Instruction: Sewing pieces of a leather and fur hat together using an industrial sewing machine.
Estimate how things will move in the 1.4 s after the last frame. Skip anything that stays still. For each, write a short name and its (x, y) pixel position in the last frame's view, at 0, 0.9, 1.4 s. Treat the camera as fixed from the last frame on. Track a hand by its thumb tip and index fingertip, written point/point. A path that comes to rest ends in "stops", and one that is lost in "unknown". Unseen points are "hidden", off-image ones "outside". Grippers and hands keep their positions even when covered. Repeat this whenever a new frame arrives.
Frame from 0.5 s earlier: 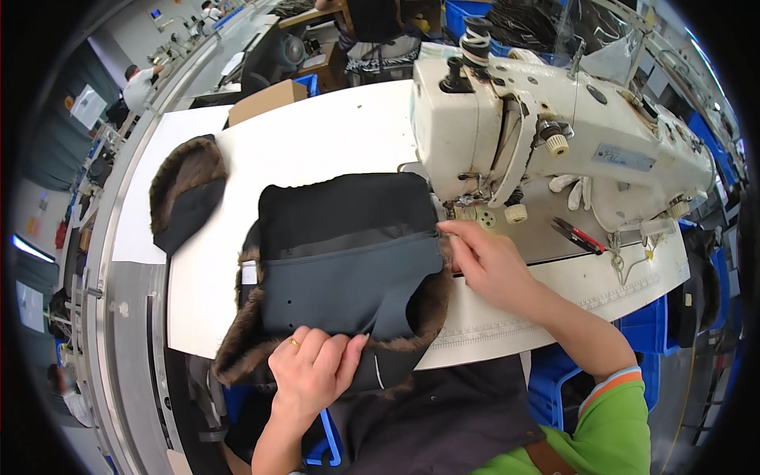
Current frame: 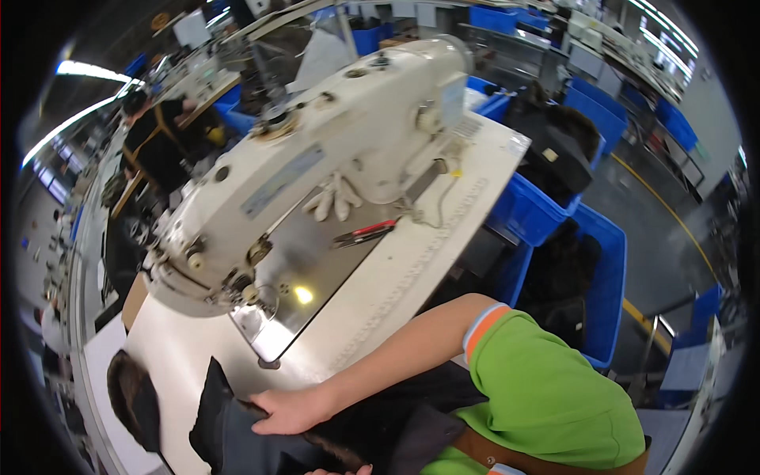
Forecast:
black and grey fur-lined hat body: (255, 437) (253, 443) (251, 459)
left hand: (364, 471)/outside (274, 418)/(222, 398) (206, 450)/(186, 434)
right hand: (259, 432)/(249, 419) (281, 405)/(239, 364) (257, 418)/(228, 411)

